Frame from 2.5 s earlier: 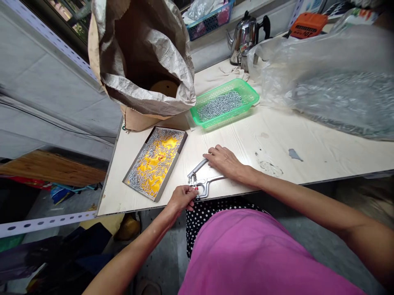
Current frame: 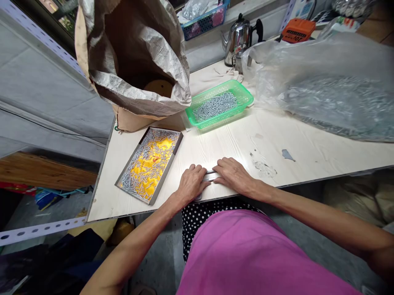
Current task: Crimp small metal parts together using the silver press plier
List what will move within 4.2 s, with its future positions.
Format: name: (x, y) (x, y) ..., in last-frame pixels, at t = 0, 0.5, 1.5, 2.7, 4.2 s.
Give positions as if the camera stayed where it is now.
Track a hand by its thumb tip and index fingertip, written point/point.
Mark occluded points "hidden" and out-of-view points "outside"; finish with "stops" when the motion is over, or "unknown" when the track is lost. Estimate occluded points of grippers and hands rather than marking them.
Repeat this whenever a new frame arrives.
silver press plier: (207, 178) (203, 177) (190, 175) (191, 186) (196, 186)
left hand: (211, 182)/(206, 176) (208, 184)/(204, 169) (233, 209)/(222, 185) (158, 151)/(158, 156) (190, 193)/(187, 196)
right hand: (215, 179)/(217, 173) (211, 181)/(212, 167) (180, 197)/(179, 200) (203, 165)/(199, 165) (215, 188)/(212, 188)

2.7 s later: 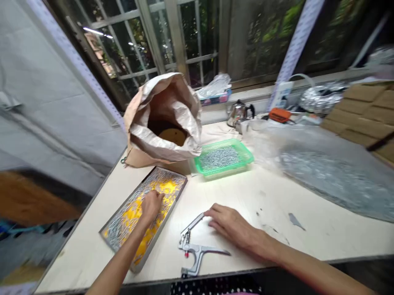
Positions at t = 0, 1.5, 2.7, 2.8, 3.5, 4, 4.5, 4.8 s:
silver press plier: (197, 248) (202, 250) (201, 249) (201, 249) (208, 242) (217, 235) (215, 235) (199, 239)
left hand: (162, 194)/(161, 199) (194, 258)/(188, 262) (196, 260)/(186, 270) (196, 260)/(187, 270) (209, 250)/(207, 233) (216, 244)/(216, 227) (218, 243)/(214, 225) (229, 267)/(231, 251)
right hand: (211, 222)/(207, 221) (224, 257)/(220, 256) (213, 253)/(203, 216) (214, 252)/(204, 218) (212, 247)/(201, 220) (223, 249)/(227, 229) (220, 245)/(222, 230) (223, 214)/(224, 215)

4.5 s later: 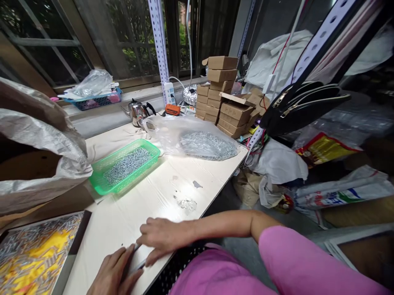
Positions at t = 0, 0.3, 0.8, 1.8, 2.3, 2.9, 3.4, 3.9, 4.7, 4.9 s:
silver press plier: (135, 258) (114, 282) (110, 277) outside outside outside (117, 294) (119, 292) (134, 269) (134, 262)
left hand: (141, 263)/(137, 246) (155, 275)/(156, 256) (168, 283)/(157, 265) outside outside outside outside outside (142, 275)/(134, 251) (141, 266)/(131, 259)
right hand: (143, 263)/(145, 244) (142, 226)/(146, 226) outside (114, 233)/(111, 232) (142, 275)/(139, 275) (145, 269)/(142, 276) (141, 283)/(119, 249) (139, 276)/(129, 250) (149, 265)/(140, 247) (144, 256)/(144, 246)

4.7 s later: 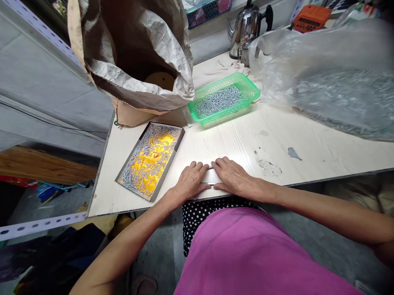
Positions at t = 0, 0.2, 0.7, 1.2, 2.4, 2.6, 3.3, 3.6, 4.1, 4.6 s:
silver press plier: (207, 179) (207, 175) (204, 174) (192, 183) (193, 186) stops
left hand: (211, 185)/(208, 169) (210, 180)/(205, 172) (211, 181)/(206, 166) (227, 198)/(219, 178) (158, 154)/(161, 158) (159, 155)/(162, 158) (184, 190)/(182, 191) (191, 190)/(186, 194) (190, 193)/(184, 197) (193, 194)/(185, 197)
right hand: (216, 183)/(213, 169) (214, 176)/(215, 170) (214, 180)/(212, 163) (203, 155)/(203, 155) (197, 115)/(194, 110) (203, 157)/(199, 157) (213, 183)/(210, 183) (215, 185)/(212, 184) (215, 185)/(214, 186) (212, 189)/(200, 162)

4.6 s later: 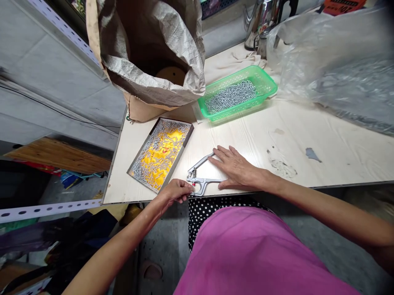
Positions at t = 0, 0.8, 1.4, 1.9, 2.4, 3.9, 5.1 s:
silver press plier: (203, 180) (202, 181) (212, 176) (213, 172) (202, 179) stops
small metal pin: hidden hidden hidden hidden hidden (171, 155) (194, 189)
left hand: (200, 190)/(192, 192) (195, 187)/(189, 194) (216, 182)/(217, 165) (218, 173)/(212, 170) (237, 202)/(230, 181) (169, 157)/(172, 158) (198, 189)/(191, 194)
right hand: (219, 186)/(208, 159) (217, 182)/(216, 168) (225, 183)/(221, 168) (221, 169)/(222, 168) (219, 153)/(221, 153) (215, 178)/(215, 180) (219, 186)/(217, 178)

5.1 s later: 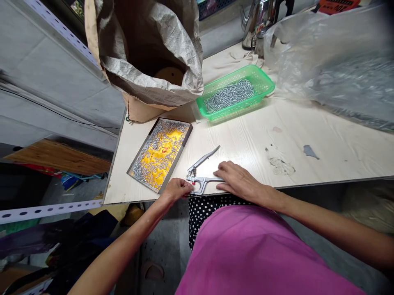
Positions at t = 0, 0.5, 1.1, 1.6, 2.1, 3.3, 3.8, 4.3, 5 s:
silver press plier: (203, 179) (201, 180) (207, 175) (221, 168) (223, 169) (212, 164) (220, 178) stops
left hand: (197, 187)/(191, 192) (199, 187)/(191, 191) (211, 181)/(211, 165) (231, 170)/(223, 160) (233, 169)/(226, 165) (263, 204)/(251, 179) (166, 145)/(168, 149) (168, 143)/(170, 146) (204, 174)/(203, 174)
right hand: (218, 184)/(216, 176) (214, 182)/(208, 160) (215, 179)/(209, 166) (235, 168)/(230, 156) (234, 166)/(235, 162) (195, 186)/(198, 188) (210, 82)/(208, 75) (222, 171)/(218, 172) (228, 177)/(222, 178)

